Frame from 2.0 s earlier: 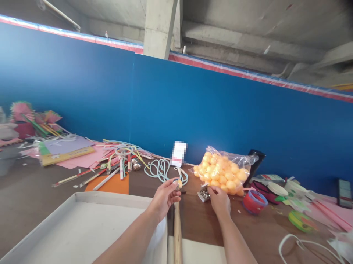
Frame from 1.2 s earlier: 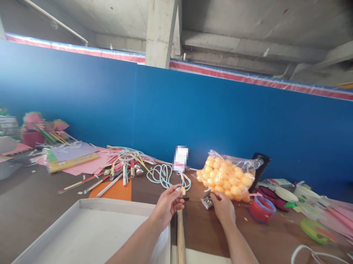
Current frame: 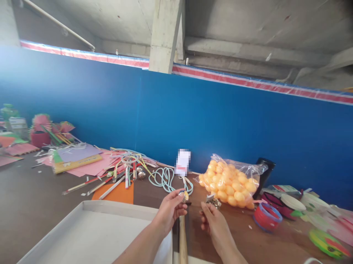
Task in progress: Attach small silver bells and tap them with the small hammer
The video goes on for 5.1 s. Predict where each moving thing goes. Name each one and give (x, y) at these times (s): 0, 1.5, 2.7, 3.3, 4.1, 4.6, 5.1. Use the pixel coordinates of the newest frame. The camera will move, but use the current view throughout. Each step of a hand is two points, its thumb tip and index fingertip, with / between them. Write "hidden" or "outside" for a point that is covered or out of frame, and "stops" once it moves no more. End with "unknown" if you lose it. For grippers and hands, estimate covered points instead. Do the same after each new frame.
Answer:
small orange ball covered with silver bells: (185, 196) (190, 202) stops
left hand: (183, 194)/(185, 191) (189, 199)/(192, 197) (191, 201)/(192, 203) (191, 200)/(192, 205) stops
right hand: (201, 202)/(202, 209) (196, 205)/(194, 205) (195, 206)/(195, 209) stops

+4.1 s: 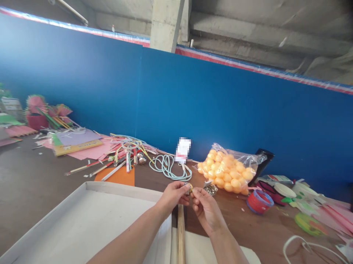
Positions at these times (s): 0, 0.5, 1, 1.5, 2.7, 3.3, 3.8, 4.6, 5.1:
small hammer with wooden handle: (181, 226) (181, 226) (181, 226) (181, 226) (181, 226) (182, 219) (191, 209) (191, 197) (190, 195)
small orange ball covered with silver bells: (190, 188) (190, 189) (190, 188) (190, 188) (189, 187) (185, 182) (176, 173) (172, 173) (171, 173)
left hand: (190, 184)/(191, 189) (191, 184)/(190, 190) (190, 184)/(191, 190) (190, 184)/(190, 189) (190, 184)/(191, 188) (182, 179)/(185, 180) (175, 173)/(174, 173) (172, 173)/(171, 172) (171, 172)/(170, 173)
right hand: (195, 189)/(194, 193) (195, 190)/(194, 193) (195, 189)/(195, 193) (195, 189)/(195, 193) (194, 188)/(194, 192) (179, 215)/(184, 206) (188, 206)/(186, 205) (188, 203)/(189, 187) (187, 204)/(188, 187)

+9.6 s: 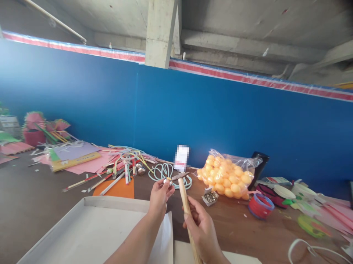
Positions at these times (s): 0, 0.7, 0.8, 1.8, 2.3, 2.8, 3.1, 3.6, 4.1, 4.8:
small hammer with wooden handle: (186, 208) (186, 208) (186, 208) (188, 225) (191, 224) stops
small orange ball covered with silver bells: (168, 182) (167, 182) (167, 182) (171, 183) (176, 186) (176, 186) (176, 187) (177, 187) (180, 189) (181, 190)
left hand: (168, 179)/(166, 180) (168, 179)/(165, 180) (169, 179)/(166, 180) (172, 181)/(170, 182) (178, 183)/(175, 184) (178, 183)/(175, 184) (179, 184)/(176, 184) (180, 184)/(177, 184) (182, 187)/(179, 186) (183, 187)/(180, 188)
right hand: (186, 213)/(186, 196) (186, 212)/(187, 196) (186, 213)/(186, 197) (186, 211)/(184, 206) (217, 196)/(214, 194) (213, 191)/(212, 191) (213, 190)/(212, 193) (218, 189)/(217, 192) (199, 195)/(197, 200) (194, 198)/(192, 206)

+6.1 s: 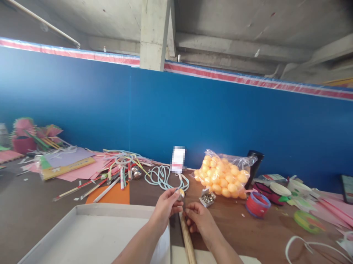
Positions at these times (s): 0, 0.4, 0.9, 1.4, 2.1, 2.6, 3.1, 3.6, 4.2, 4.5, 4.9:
small orange ball covered with silver bells: (181, 194) (181, 195) (182, 195) (184, 197) (185, 198) (185, 198) stops
left hand: (180, 191)/(181, 191) (182, 191)/(182, 192) (181, 191)/(182, 191) (184, 195)/(185, 193) (187, 198)/(187, 191) (188, 198)/(188, 192) (188, 198)/(188, 192) (188, 198)/(188, 192) (187, 199)/(188, 193) (187, 199)/(187, 194) (187, 201)/(188, 197)
right hand: (185, 208)/(186, 210) (184, 209)/(185, 211) (186, 206)/(187, 209) (191, 200)/(188, 200) (192, 200)/(189, 201) (192, 200)/(191, 203) (193, 201)/(193, 204) (194, 200)/(193, 205) (193, 200)/(193, 206) stops

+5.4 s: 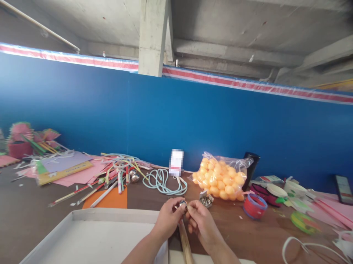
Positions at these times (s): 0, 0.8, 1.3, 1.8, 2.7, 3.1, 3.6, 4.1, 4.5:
small hammer with wooden handle: (183, 232) (183, 232) (183, 232) (182, 226) (180, 208) (183, 211) (181, 210) (179, 213) (178, 215)
small orange ball covered with silver bells: (183, 205) (183, 205) (175, 197) (169, 192) (164, 186) stops
left hand: (184, 205)/(185, 200) (184, 206)/(185, 200) (177, 194)/(176, 190) (169, 188)/(168, 186) (164, 184)/(162, 181) (164, 184)/(162, 182) (162, 184)/(162, 183) (161, 184)/(162, 185) (160, 184)/(161, 186)
right hand: (188, 204)/(189, 209) (187, 205)/(189, 209) (189, 206)/(190, 211) (183, 229)/(185, 227) (186, 213)/(184, 203) (185, 214)/(183, 204) (183, 217)/(181, 204) (183, 217)/(182, 205) (181, 219)/(179, 207)

